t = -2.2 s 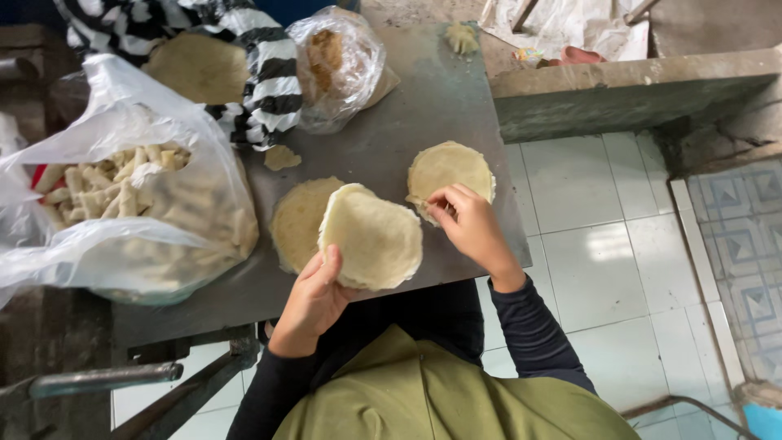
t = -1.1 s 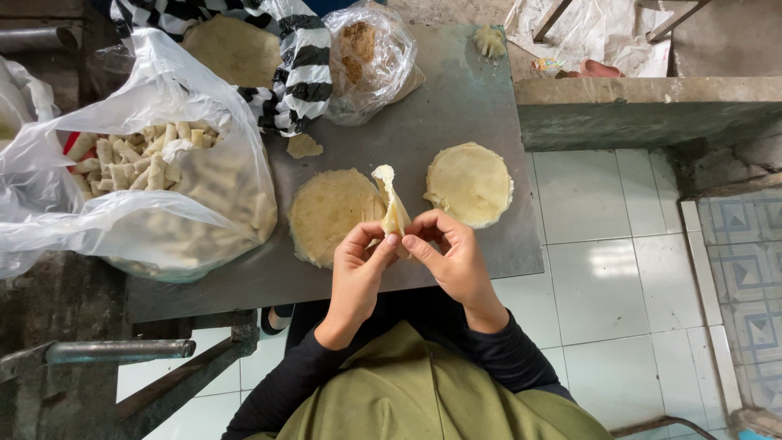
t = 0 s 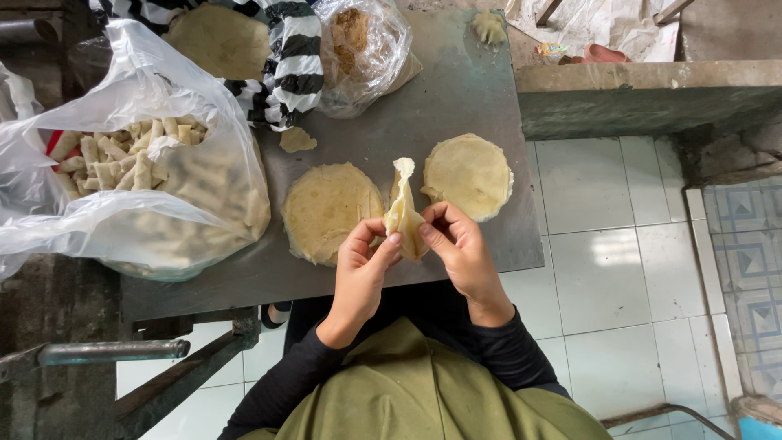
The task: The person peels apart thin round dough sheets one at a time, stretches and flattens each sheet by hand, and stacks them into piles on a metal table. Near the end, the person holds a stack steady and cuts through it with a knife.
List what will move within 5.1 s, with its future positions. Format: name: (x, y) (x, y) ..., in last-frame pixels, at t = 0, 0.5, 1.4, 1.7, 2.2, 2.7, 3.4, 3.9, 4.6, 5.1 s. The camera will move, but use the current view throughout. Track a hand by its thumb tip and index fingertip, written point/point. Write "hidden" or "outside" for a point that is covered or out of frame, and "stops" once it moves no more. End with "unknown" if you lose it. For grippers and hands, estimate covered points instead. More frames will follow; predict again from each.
small bunch of round dough sheets: (404, 211) (397, 213) (403, 210) (404, 210) (404, 210) (403, 207) (397, 211) (389, 218) stops
left hand: (397, 235)/(396, 228) (384, 230)/(386, 221) (405, 241)/(400, 217) (404, 244)/(400, 219) (395, 238)/(395, 220) (402, 238)/(399, 216) (395, 237)/(396, 217) (389, 226)/(384, 209) (386, 228)/(387, 204) (379, 222)/(383, 211)
right hand: (422, 225)/(422, 225) (420, 244)/(417, 231) (420, 236)/(417, 238) (415, 239)/(413, 240) (413, 234)/(413, 238) (417, 232)/(415, 236) (409, 236)/(405, 227) (413, 228)/(408, 220) (403, 230)/(403, 223) (389, 240)/(392, 228)

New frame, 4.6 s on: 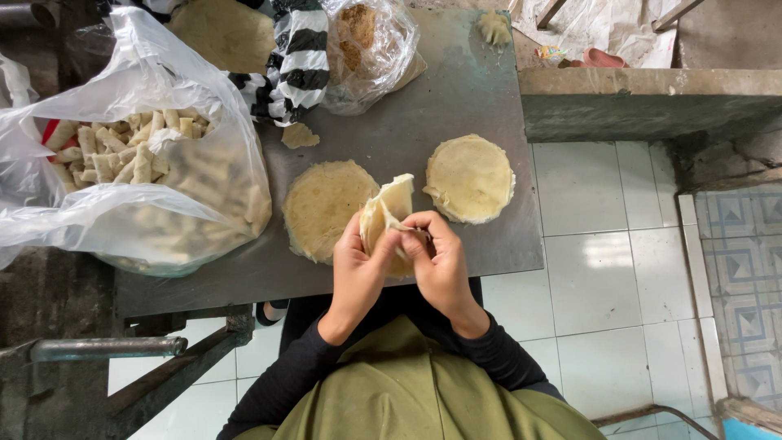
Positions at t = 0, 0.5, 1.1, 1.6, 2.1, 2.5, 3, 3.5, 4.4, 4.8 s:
small bunch of round dough sheets: (386, 218) (387, 216) (393, 229) (392, 230) (316, 213) (325, 211) (342, 212) (412, 205) (408, 226) (402, 226)
thin round dough sheet: hidden hidden hidden hidden (545, 165) (469, 172) (478, 178) (494, 174) stops
left hand: (388, 230)/(388, 206) (379, 224)/(384, 213) (365, 222)/(378, 216) (382, 227)/(394, 220) (281, 213)/(306, 194) (287, 209)/(307, 190) (309, 208)/(330, 190) (386, 210)/(399, 201) (383, 224)/(393, 222) (397, 233)/(409, 213)
right hand: (404, 232)/(404, 225) (390, 242)/(394, 230) (429, 212)/(414, 203) (422, 200)/(420, 202) (564, 130)/(549, 128) (491, 139)/(489, 140) (496, 154)/(506, 150) (388, 241)/(412, 213) (422, 218)/(425, 218) (408, 225)/(420, 208)

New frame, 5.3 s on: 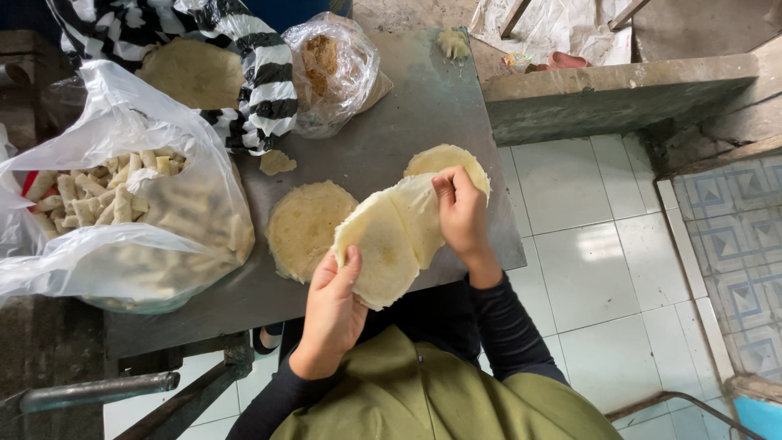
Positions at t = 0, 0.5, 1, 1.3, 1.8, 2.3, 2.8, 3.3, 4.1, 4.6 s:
small bunch of round dough sheets: (376, 251) (335, 231) (333, 231) (339, 231) (353, 234) (376, 227) (375, 233) (376, 240) (361, 235) (326, 233)
thin round dough sheet: (422, 214) (448, 180) (447, 181) (447, 184) (443, 179) (443, 179) (443, 179) (443, 179) (443, 179) hidden
thin round dough sheet: hidden hidden hidden hidden hidden hidden hidden hidden (445, 197) (450, 176)
left hand: (349, 250)/(366, 232) (307, 228)/(320, 208) (304, 233)/(316, 212) (310, 232)/(321, 211) (327, 233)/(340, 213) (356, 231)/(367, 214) (355, 240)/(360, 231) (379, 251)/(382, 227) (306, 238)/(333, 222) (282, 236)/(304, 217)
right hand: (437, 177)/(439, 185) (464, 141)/(459, 152) (453, 143)/(452, 149) (457, 159)/(464, 159) (436, 186)/(448, 178) (372, 269)/(384, 245) (390, 241)/(392, 235) (388, 240)/(390, 229) (507, 153)/(472, 150) (484, 140)/(473, 133)

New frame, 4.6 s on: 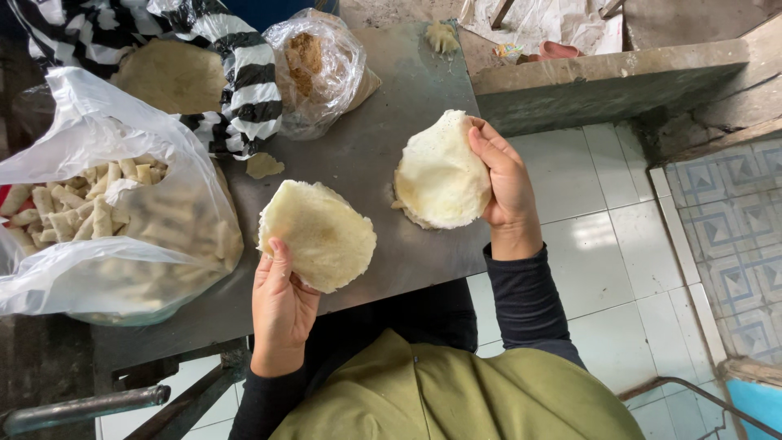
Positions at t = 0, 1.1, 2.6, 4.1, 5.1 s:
small bunch of round dough sheets: (318, 236) (333, 237) (333, 249) (326, 220) (326, 220)
left hand: (272, 241)/(294, 220) (292, 242)/(310, 223) (302, 231)/(298, 214) (425, 158)/(416, 157) (303, 193)/(301, 172)
right hand: (476, 136)/(464, 128) (416, 214)/(425, 200) (478, 188)/(485, 183) (461, 151)/(466, 149) (392, 175)/(423, 136)

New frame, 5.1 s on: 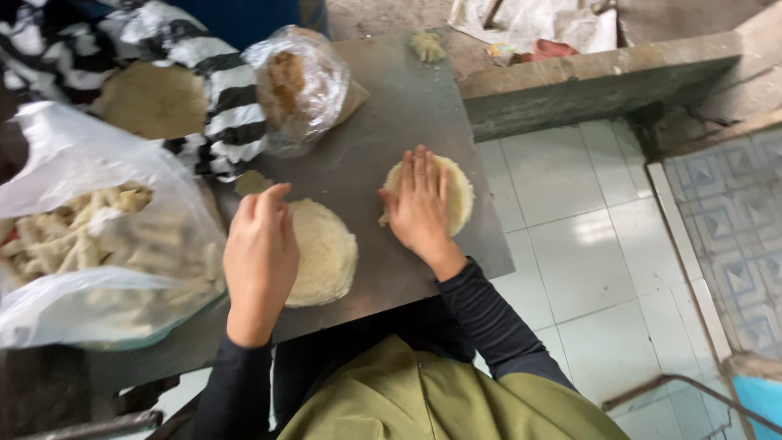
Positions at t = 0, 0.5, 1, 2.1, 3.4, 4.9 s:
small bunch of round dough sheets: (312, 252) (270, 268) (296, 339) (427, 409) (420, 413) (417, 413)
left hand: (288, 214)/(285, 193) (265, 306)/(252, 287) (352, 329)/(326, 290) (410, 361)/(414, 339) (393, 360)/(397, 328) (371, 353)/(392, 320)
right hand: (381, 187)/(410, 148) (326, 305)/(312, 289) (356, 296)/(344, 296) (430, 348)/(429, 338) (424, 337)/(413, 328) (423, 319)/(418, 316)

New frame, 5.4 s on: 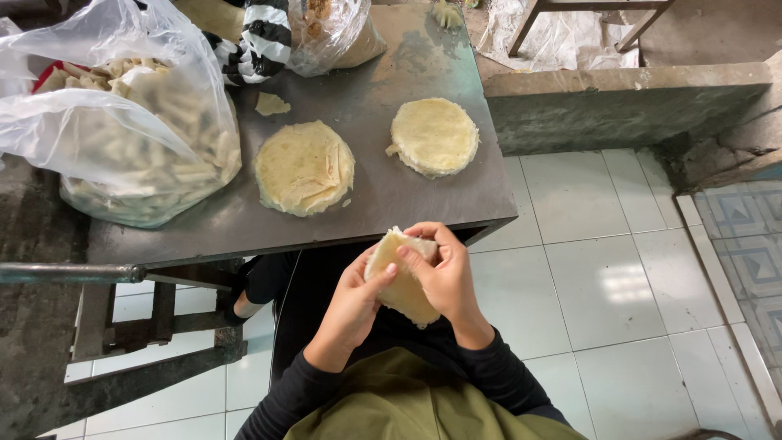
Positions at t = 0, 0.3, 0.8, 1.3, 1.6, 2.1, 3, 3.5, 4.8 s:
small bunch of round dough sheets: (402, 276) (388, 249) (379, 216) (359, 102) (367, 108) (374, 122) (365, 143) (309, 121) (282, 132)
thin round dough sheet: hidden hidden hidden (413, 103) (409, 92) (405, 121) (421, 136) (422, 130) (431, 136)
left hand: (392, 262)/(399, 240) (373, 262)/(384, 234) (354, 223)/(371, 195) (335, 116)/(346, 87) (347, 112)/(362, 78) (354, 127)/(365, 85) (345, 146)/(366, 131) (275, 127)/(294, 109) (262, 140)/(271, 122)
right hand: (402, 249)/(408, 235) (416, 236)/(410, 227) (420, 180)/(412, 186) (431, 65)/(430, 83) (409, 101)/(414, 83) (404, 122)/(399, 96) (426, 112)/(421, 100) (451, 115)/(447, 102) (440, 102)/(446, 100)

